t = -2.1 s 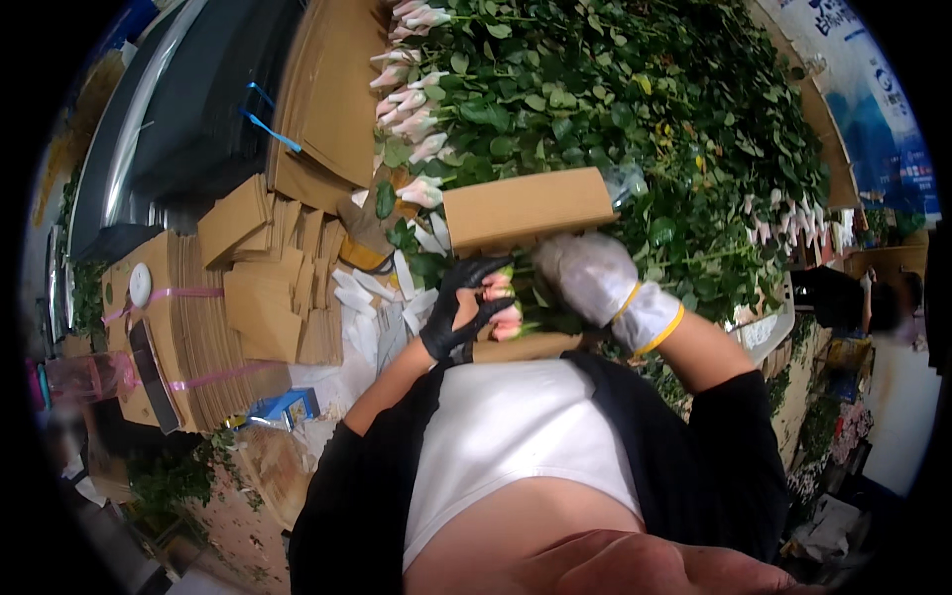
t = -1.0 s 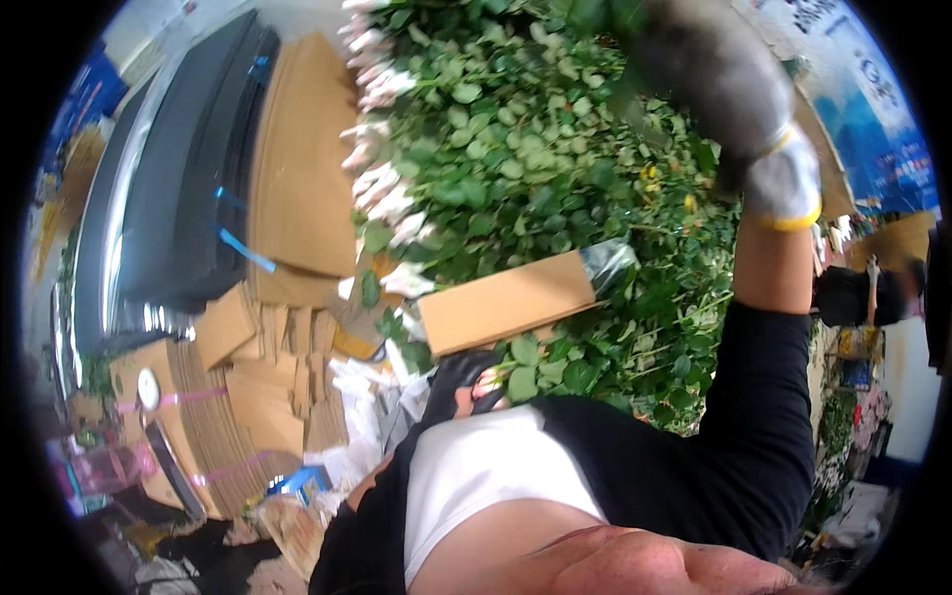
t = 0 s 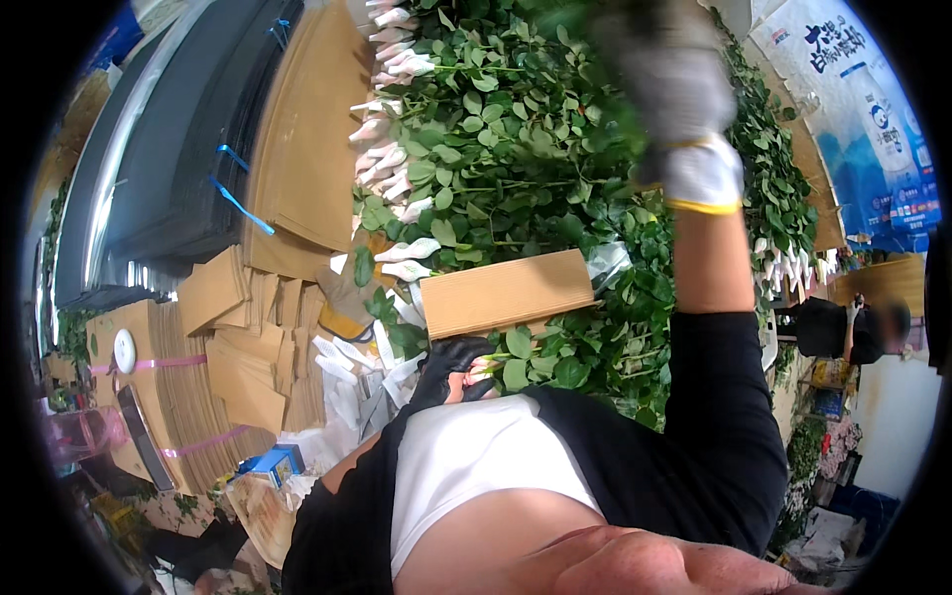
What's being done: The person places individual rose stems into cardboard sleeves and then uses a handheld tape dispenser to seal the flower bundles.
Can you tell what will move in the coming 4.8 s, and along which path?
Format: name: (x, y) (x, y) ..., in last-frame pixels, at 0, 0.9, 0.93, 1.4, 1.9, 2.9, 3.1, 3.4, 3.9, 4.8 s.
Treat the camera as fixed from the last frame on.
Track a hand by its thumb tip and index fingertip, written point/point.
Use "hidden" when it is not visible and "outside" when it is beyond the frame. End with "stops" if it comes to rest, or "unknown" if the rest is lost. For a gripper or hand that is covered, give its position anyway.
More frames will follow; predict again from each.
pink rose with leafy stem: hidden hidden hidden (512, 211) (564, 216) (529, 341) (589, 318) (503, 324) (513, 337) (477, 329)
leafy rose stem: (595, 30) (871, 379) (866, 368) hidden hidden hidden hidden hidden hidden hidden
white mesh bud cover: hidden hidden hidden (421, 213) (417, 247) (494, 352) (491, 350) (491, 365) (449, 350) hidden
left hand: (481, 380)/(485, 346) (487, 378)/(493, 344) (487, 378)/(492, 343) (483, 386)/(481, 355) (474, 377)/(472, 366) (494, 362)/(502, 344) (487, 362)/(500, 356) (489, 367)/(485, 372) (446, 371)/(449, 342) (481, 375)/(483, 350)
right hand: (611, 20)/(612, 18) (846, 322)/(848, 312) (838, 314)/(840, 304) (546, 199)/(540, 192) (659, 261)/(649, 245) (539, 354)/(535, 341) (584, 332)/(578, 320) (530, 332)/(519, 318) (566, 363)/(552, 340) (496, 365)/(496, 343)

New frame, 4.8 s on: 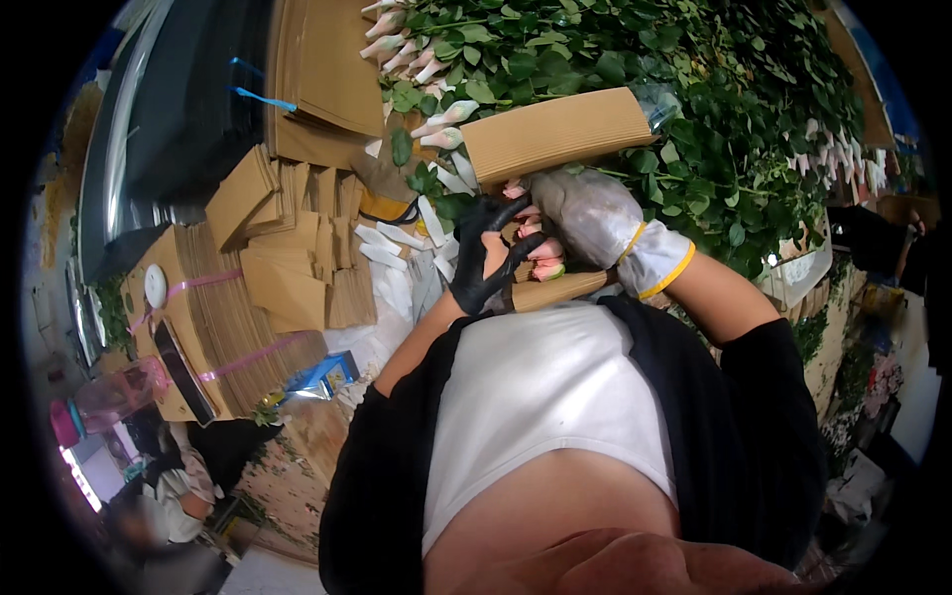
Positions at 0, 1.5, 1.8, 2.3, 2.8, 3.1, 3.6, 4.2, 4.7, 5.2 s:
corrugated cardboard sleeve with clear film: (553, 161) (553, 161) (553, 161) (553, 161) (553, 161) (553, 161) (548, 217) (561, 199) (557, 207) (569, 198)
small cardboard divider: hidden (290, 126) (596, 209) (559, 221) (536, 239) (518, 206) hidden hidden hidden hidden
pink rose with leafy stem: (521, 189) (533, 174) (533, 174) hidden hidden hidden hidden hidden hidden hidden
left hand: (530, 235)/(529, 206) (524, 208)/(538, 204) (540, 230)/(532, 189) (528, 228)/(519, 195) (508, 241)/(503, 211) (529, 268)/(532, 239) (535, 260)/(546, 216) (514, 240)/(533, 232) (546, 251)/(551, 197) (532, 230)/(533, 221)
right hand: (546, 220)/(542, 196) (372, 131)/(361, 110) (624, 222)/(639, 219) (584, 231)/(613, 234) (563, 242)/(524, 203) (563, 243)/(532, 205) (578, 228)/(564, 213) (572, 278)/(564, 263) (573, 211)/(563, 198) (559, 257)/(516, 193)

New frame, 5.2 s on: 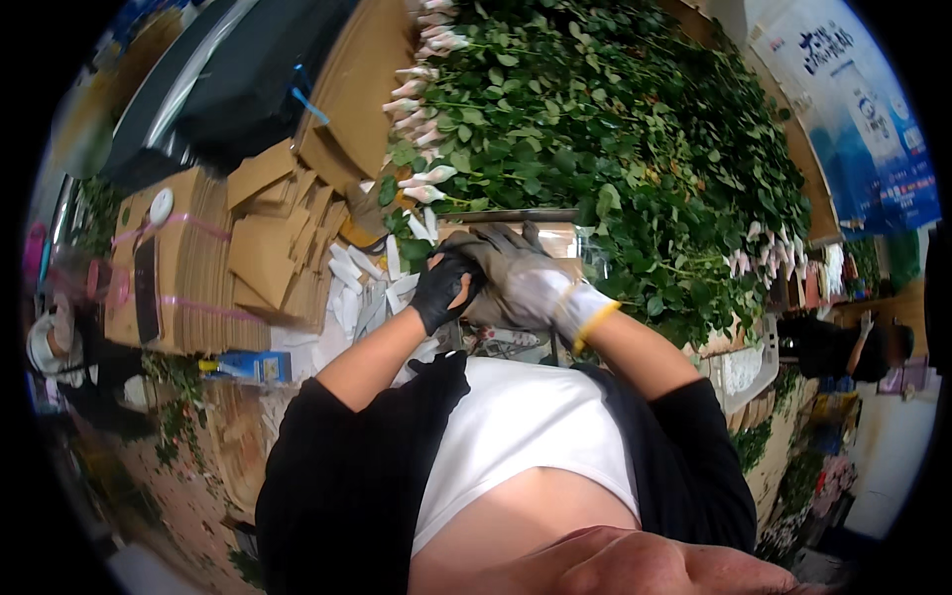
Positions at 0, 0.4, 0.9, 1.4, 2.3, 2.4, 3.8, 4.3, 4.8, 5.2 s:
grey plier stapler: (373, 305) (373, 305) (373, 305) (366, 310) (428, 296) (426, 297) (427, 327) (410, 254) (421, 243) (403, 243)
heap of white mesh bud covers: (357, 283) (377, 301) (351, 276) stops
left hand: (477, 287)/(480, 279) (369, 322)/(367, 310) (403, 399)/(400, 374) (378, 332)/(352, 310) (425, 333)/(429, 302) (425, 336)/(431, 307) (416, 331)/(433, 313) (400, 254)/(421, 232) (400, 252)/(419, 237) (395, 241)/(401, 230)
right hand: (491, 303)/(468, 240) (478, 267)/(477, 249) (473, 267)/(479, 251) (473, 266)/(479, 250) (485, 259)/(484, 248) (487, 259)/(486, 248) (488, 256)/(490, 239) (489, 264)/(490, 248) (485, 257)/(486, 243) (478, 257)/(483, 243)

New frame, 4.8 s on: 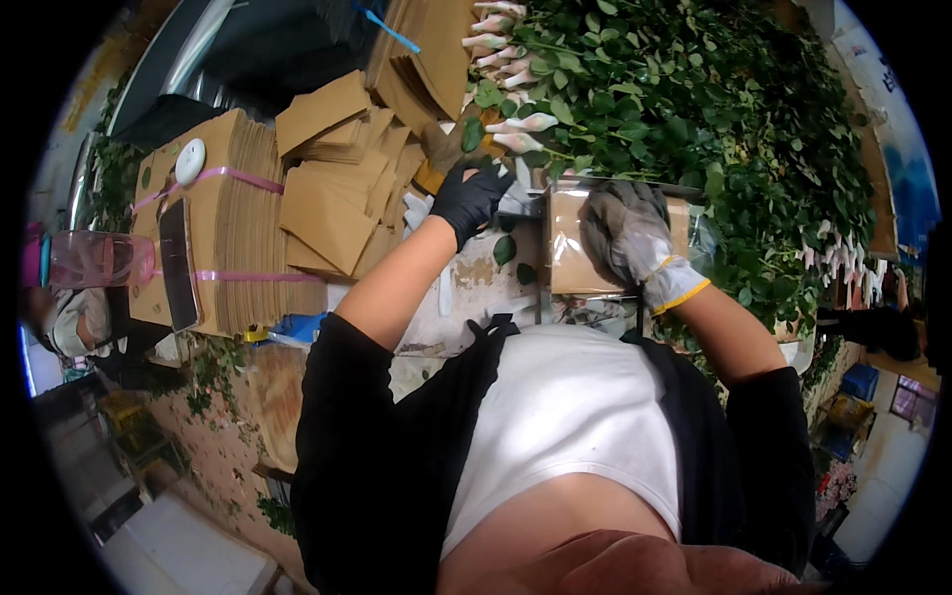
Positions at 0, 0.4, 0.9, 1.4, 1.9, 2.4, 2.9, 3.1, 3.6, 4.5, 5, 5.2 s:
grey plier stapler: (509, 196) (481, 194) (565, 198) (755, 232) (699, 261) (692, 257) (743, 240) (699, 285) (604, 328) (518, 286) (489, 247) (489, 247)
heap of white mesh bud covers: (421, 211) (421, 211) (421, 211) (421, 211) (421, 211) (421, 211) (421, 211) (416, 261) (373, 387) (358, 379) stops
left hand: (479, 204)/(500, 187) (477, 193)/(481, 179) (595, 213)/(597, 198) (625, 273)/(653, 233) (621, 270)/(642, 236) (628, 266)/(648, 232) (490, 190)/(474, 162) (480, 235)/(432, 204) (432, 353)/(386, 331) (409, 313)/(383, 291) (388, 383)/(374, 376) (375, 347)/(380, 347)
right hand: (592, 223)/(595, 207) (583, 222)/(587, 205) (686, 199)/(691, 142) (754, 294)/(751, 233) (732, 277)/(716, 246) (715, 285)/(698, 250) (766, 269)/(747, 238) (731, 317)/(703, 282) (639, 341)/(607, 317) (543, 321)/(530, 313) (361, 327)/(353, 314) (316, 341)/(325, 319)

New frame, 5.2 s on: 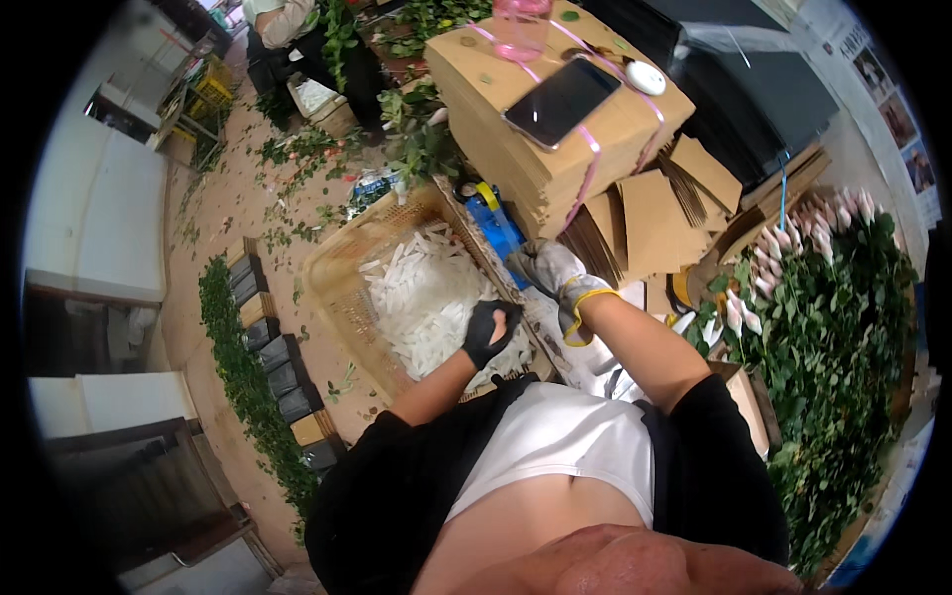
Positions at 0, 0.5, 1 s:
left hand: (516, 311)/(514, 315) (525, 278)/(529, 281) (712, 431)/(737, 444)
right hand: (510, 261)/(522, 255) (648, 411)/(643, 392) (647, 468)/(644, 454)

